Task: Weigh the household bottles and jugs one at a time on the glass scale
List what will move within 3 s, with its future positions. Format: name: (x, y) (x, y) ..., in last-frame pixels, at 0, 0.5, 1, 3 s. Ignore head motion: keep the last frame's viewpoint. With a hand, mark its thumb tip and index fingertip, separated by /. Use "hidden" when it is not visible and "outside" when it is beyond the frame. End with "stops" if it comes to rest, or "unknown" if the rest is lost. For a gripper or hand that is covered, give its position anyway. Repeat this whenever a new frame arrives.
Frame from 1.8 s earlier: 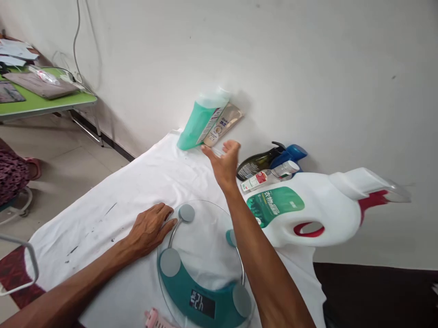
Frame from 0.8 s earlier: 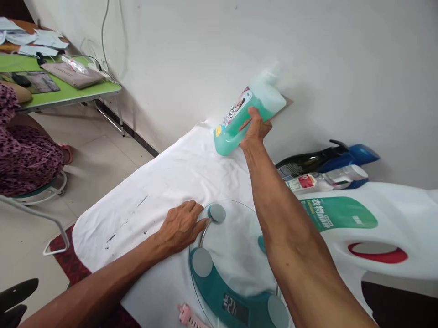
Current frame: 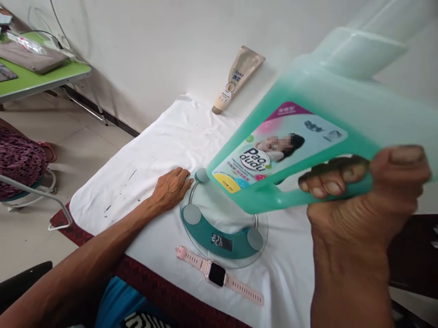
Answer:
translucent green detergent jug: (315, 132) (336, 189) (328, 182) hidden
right hand: (366, 150)/(362, 185) (364, 230)/(359, 255) (422, 268)/(311, 230) unknown

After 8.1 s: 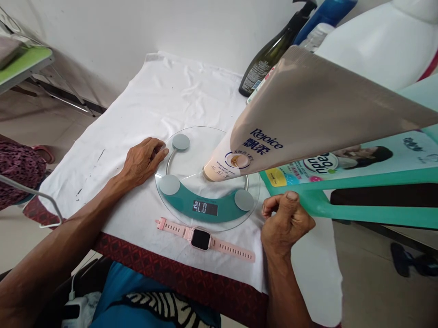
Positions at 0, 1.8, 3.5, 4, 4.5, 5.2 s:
translucent green detergent jug: (380, 164) (380, 164) hidden (321, 105) (306, 97) (305, 98)
beige Rejoice conditioner tube: (294, 121) hidden (268, 49) stops

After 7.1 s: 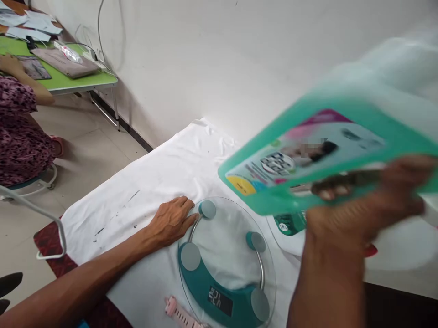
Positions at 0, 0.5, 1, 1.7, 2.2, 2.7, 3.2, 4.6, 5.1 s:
translucent green detergent jug: (335, 148) (272, 121) (244, 109) (245, 116) stops
white jug with green label: (294, 232) (294, 232) (294, 232) (387, 240) (408, 283) outside (384, 306) (381, 303) (381, 303)

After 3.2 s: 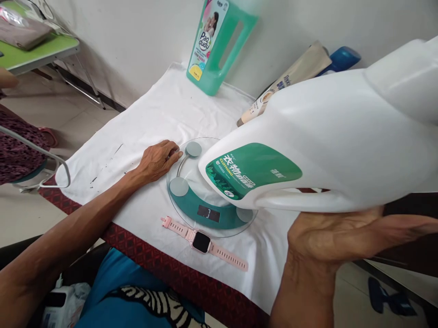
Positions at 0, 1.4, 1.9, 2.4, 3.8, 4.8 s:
beige Rejoice conditioner tube: (291, 77) (291, 77) (291, 77) (291, 77) (280, 82) hidden
white jug with green label: (322, 146) (322, 148) (322, 148) (323, 130) (213, 52) (213, 52)
right hand: (426, 203)/(316, 187) (291, 195)/(275, 217) (429, 219)/(340, 186) (409, 104)/(384, 142) (293, 63)/(331, 59) unknown

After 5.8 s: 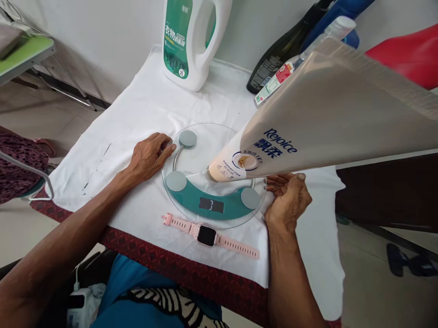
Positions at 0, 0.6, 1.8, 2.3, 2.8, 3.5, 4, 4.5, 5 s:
beige Rejoice conditioner tube: (305, 123) (305, 123) (309, 125) (251, 12) (244, 9) (239, 17) stops
clear bottle with white cap and red label: (293, 68) (293, 68) (293, 68) (293, 68) (293, 68) (288, 69) (330, 29) (253, 142) (270, 136)
right hand: (306, 171)/(276, 174) (302, 172)/(275, 175) (226, 153)/(232, 156) (212, 51)/(220, 54) (214, 65)/(228, 54) (303, 41)/(338, 19) outside (256, 119)/(295, 89) (312, 176)/(295, 170)

